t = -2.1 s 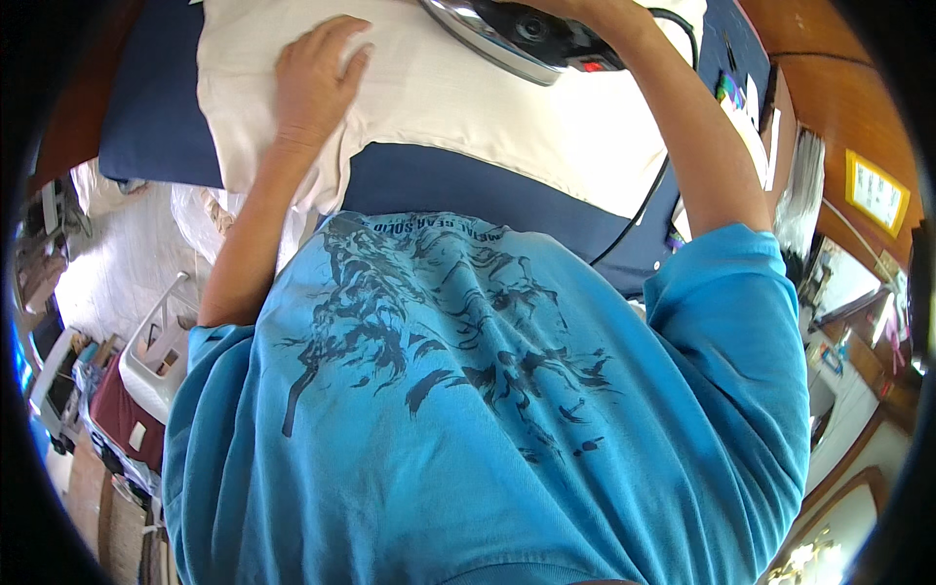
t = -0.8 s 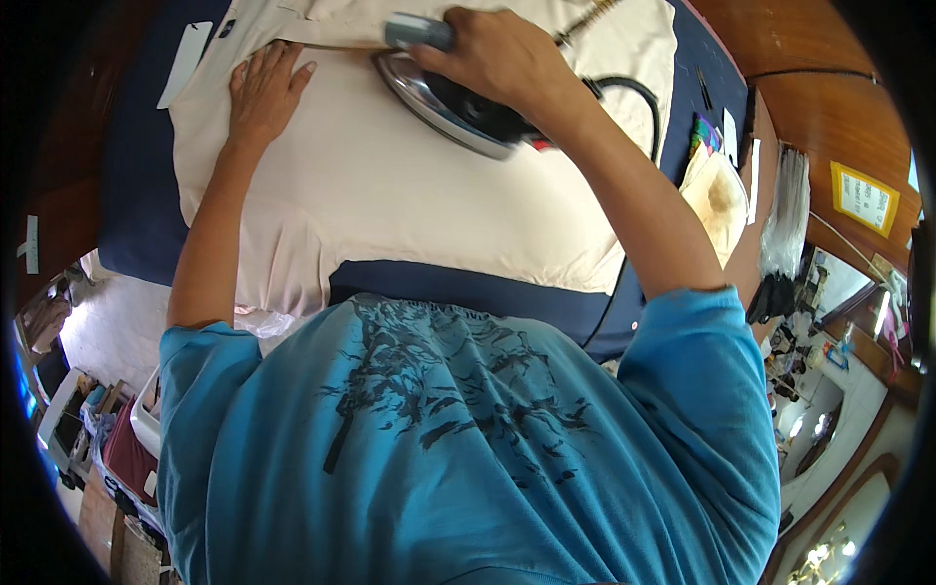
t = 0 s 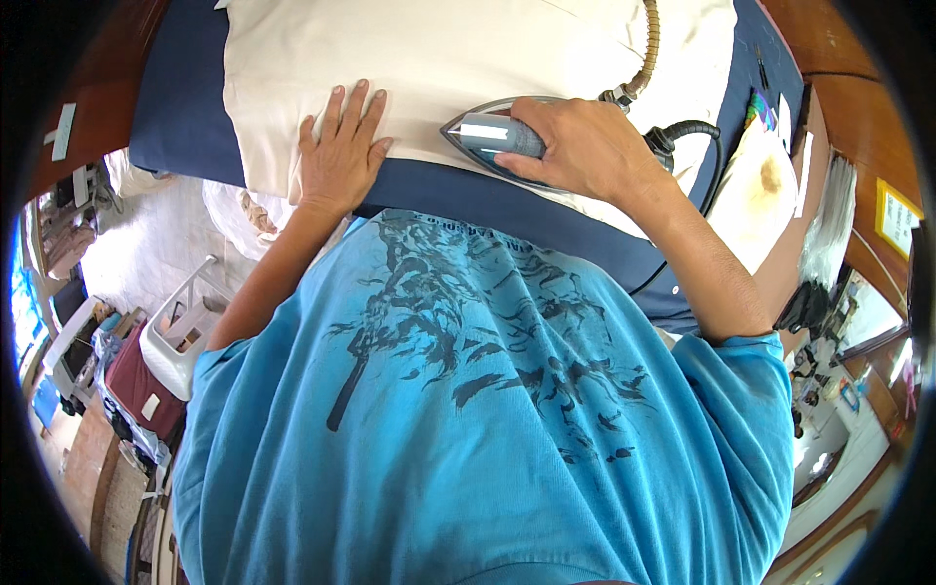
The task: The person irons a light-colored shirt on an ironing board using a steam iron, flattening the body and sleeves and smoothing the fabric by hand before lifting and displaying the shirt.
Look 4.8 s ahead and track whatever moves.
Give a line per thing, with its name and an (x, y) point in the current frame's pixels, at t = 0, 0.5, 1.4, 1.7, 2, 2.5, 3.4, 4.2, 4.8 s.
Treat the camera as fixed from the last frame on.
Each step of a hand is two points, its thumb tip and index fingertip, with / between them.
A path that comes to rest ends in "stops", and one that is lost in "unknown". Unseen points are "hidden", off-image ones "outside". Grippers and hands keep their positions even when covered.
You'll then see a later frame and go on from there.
black and steel steam iron: (519, 143) (477, 161) (687, 145) (662, 133) (690, 217) (705, 183) (656, 87) (524, 179) (505, 71)
left hand: (383, 134)/(385, 89) (364, 123)/(355, 78) (637, 264)/(662, 239) (638, 284)/(660, 260) (602, 307)/(615, 307) (608, 277)/(629, 258) (609, 279)/(629, 267) (392, 157)/(387, 137) (256, 54)/(239, 54)
right hand: (502, 155)/(522, 121) (451, 182)/(479, 146) (700, 97)/(703, 85) (689, 73)/(692, 80) (712, 168)/(721, 173) (735, 141)/(737, 157) (638, 32)/(655, 27) (507, 164)/(515, 127) (472, 26)/(502, 6)

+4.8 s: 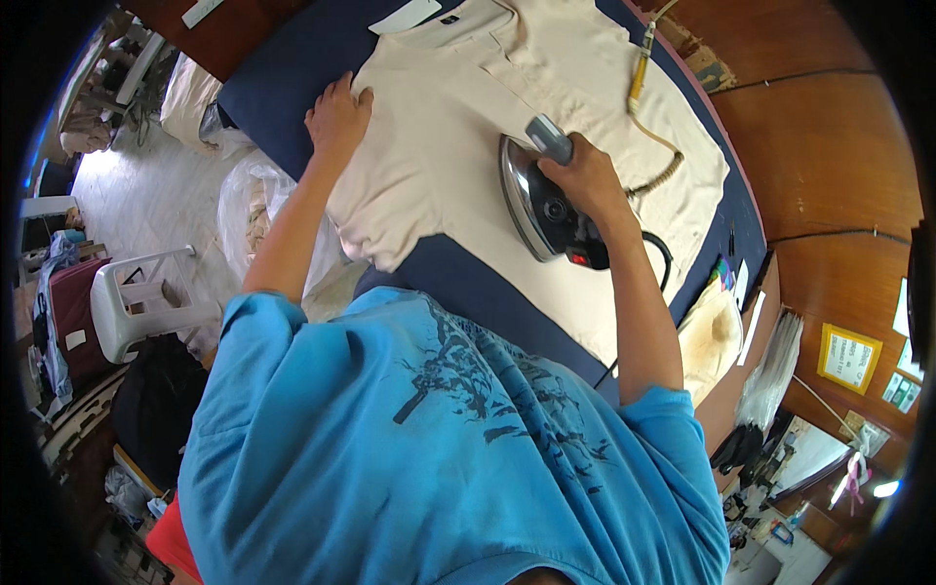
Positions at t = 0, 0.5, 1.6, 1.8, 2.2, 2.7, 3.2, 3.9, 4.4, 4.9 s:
black and steel steam iron: (548, 202) (490, 108) (435, 79) (419, 78) (409, 93) (411, 91) (631, 247) (634, 272) (577, 266) (585, 358)
cream short-sleeved shirt: (505, 146) (489, 181) (528, 208) (528, 208) (528, 208) (528, 208) (507, 136) (515, 188) (516, 218) (516, 218)
left hand: (369, 91)/(354, 81) (395, 42)/(383, 44) (368, 72)/(360, 65) (353, 114)/(344, 115) (349, 113)/(345, 115) (345, 109)/(340, 111) (300, 54)/(290, 56) (540, 332)/(554, 326) (522, 346)/(533, 341) (502, 272)/(508, 265)
right hand: (543, 161)/(563, 153) (484, 81)/(510, 78) (416, 65)/(447, 59) (402, 57)/(429, 53) (387, 75)/(411, 62) (383, 73)/(404, 55) (644, 239)/(654, 211) (636, 241)/(645, 209) (567, 225)/(580, 198) (590, 364)/(587, 335)

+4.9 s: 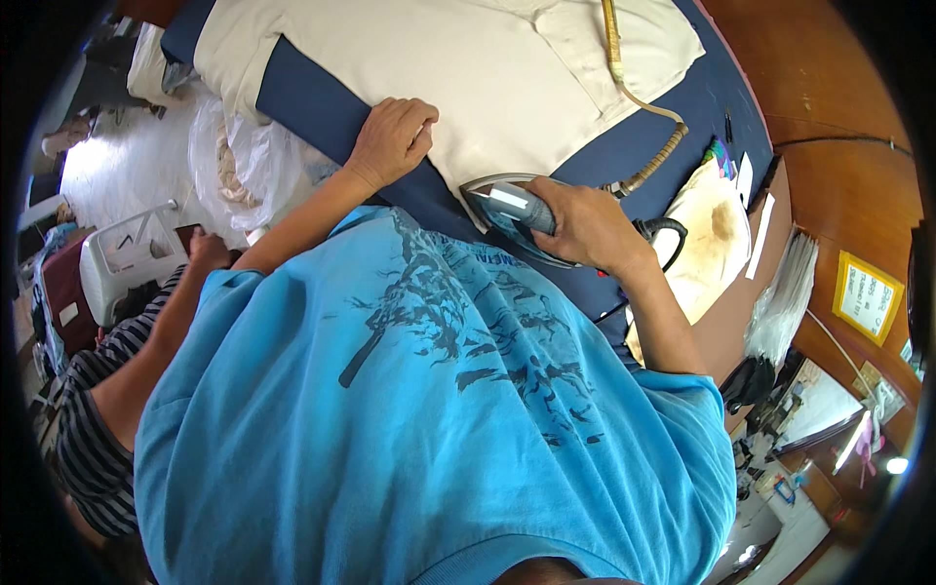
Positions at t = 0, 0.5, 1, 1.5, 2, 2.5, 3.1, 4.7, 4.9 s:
black and steel steam iron: (529, 219) (546, 224) (704, 241) (722, 237) stops
cream short-sleeved shirt: (468, 73) (468, 73) (479, 59) (457, 37) (451, 36) (430, 59) (460, 62) (458, 54) (476, 59)
left hand: (424, 129)/(429, 120) (447, 186)/(459, 168) (534, 237)/(549, 234) (268, 39)/(257, 37) outside outside outside outside outside
right hand: (539, 230)/(532, 191) (573, 231)/(569, 187) (733, 224)/(749, 210) (581, 184)/(604, 182) (619, 168)/(642, 170) (686, 94)/(696, 103) (690, 93)/(687, 85) (683, 93)/(686, 80) (680, 94)/(684, 77)

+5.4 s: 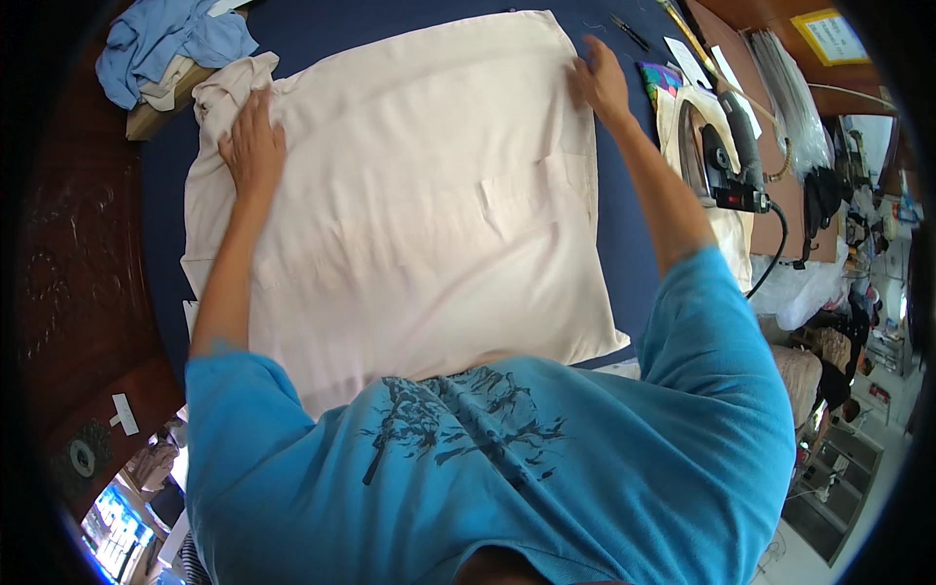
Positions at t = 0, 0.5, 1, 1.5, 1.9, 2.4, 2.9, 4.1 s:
cream short-sleeved shirt: (417, 212) (404, 224) (413, 229) (411, 219) (408, 208) (426, 205) (406, 227) (417, 222)
left hand: (275, 121)/(268, 87) (298, 300)/(273, 279) (531, 328)/(548, 304) (624, 345)/(624, 334) (383, 177)/(389, 147) (283, 89)/(293, 67) (195, 187)/(177, 186) (248, 270)/(226, 259)
right hand: (578, 61)/(583, 42) (575, 162)/(592, 153) (585, 146)/(591, 123) (598, 146)/(588, 128) (585, 63)/(582, 56) (556, 16)/(567, 16) (548, 50)/(548, 20) (621, 151)/(630, 112)

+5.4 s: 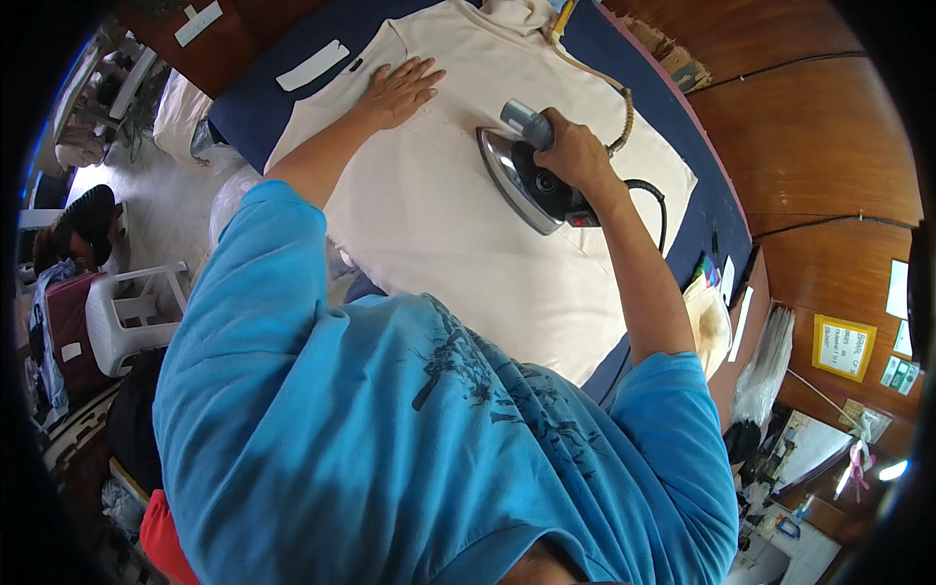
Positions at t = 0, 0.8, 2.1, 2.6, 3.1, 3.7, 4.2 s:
black and steel steam iron: (534, 178) (583, 218) (643, 306) (647, 287) (619, 241) (608, 240) (562, 203)
cream short-sleeved shirt: (483, 205) (483, 205) (483, 205) (483, 205) (483, 205) (469, 214) (462, 194)
left hand: (429, 93)/(439, 72) (417, 92)/(430, 71) (400, 85)/(417, 65) (399, 82)/(414, 61) (524, 305)/(551, 294) (585, 375)/(584, 367) (558, 332)/(566, 325)
right hand: (541, 153)/(543, 125) (581, 179)/(603, 188) (657, 288)/(670, 284) (659, 263)/(670, 266) (616, 207)/(631, 204) (603, 197)/(616, 184) (551, 155)/(568, 146)

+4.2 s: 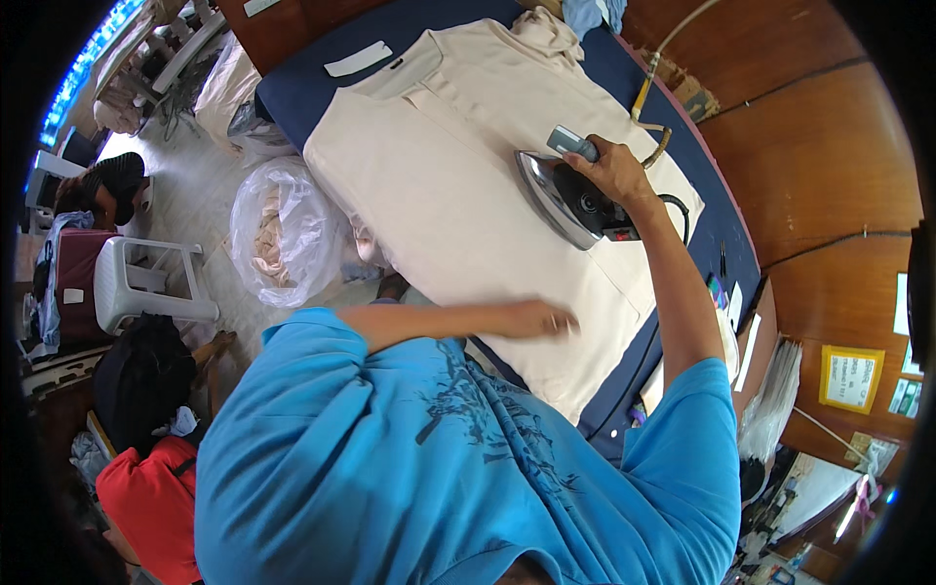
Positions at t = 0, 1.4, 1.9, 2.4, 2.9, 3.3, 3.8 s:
black and steel steam iron: (573, 197) (477, 72) (474, 81) (516, 123) (603, 198) (499, 85) (438, 79)
left hand: (563, 334)/(572, 331) (354, 109)/(337, 88) (352, 110)/(334, 91) (446, 96)/(453, 76) (451, 104)/(458, 77) (543, 224)/(543, 220) (559, 220)/(555, 222)
right hand: (566, 155)/(583, 153) (456, 40)/(472, 32) (463, 52)/(481, 51) (500, 90)/(523, 91) (605, 162)/(622, 174) (487, 57)/(505, 49) (431, 68)/(427, 50)

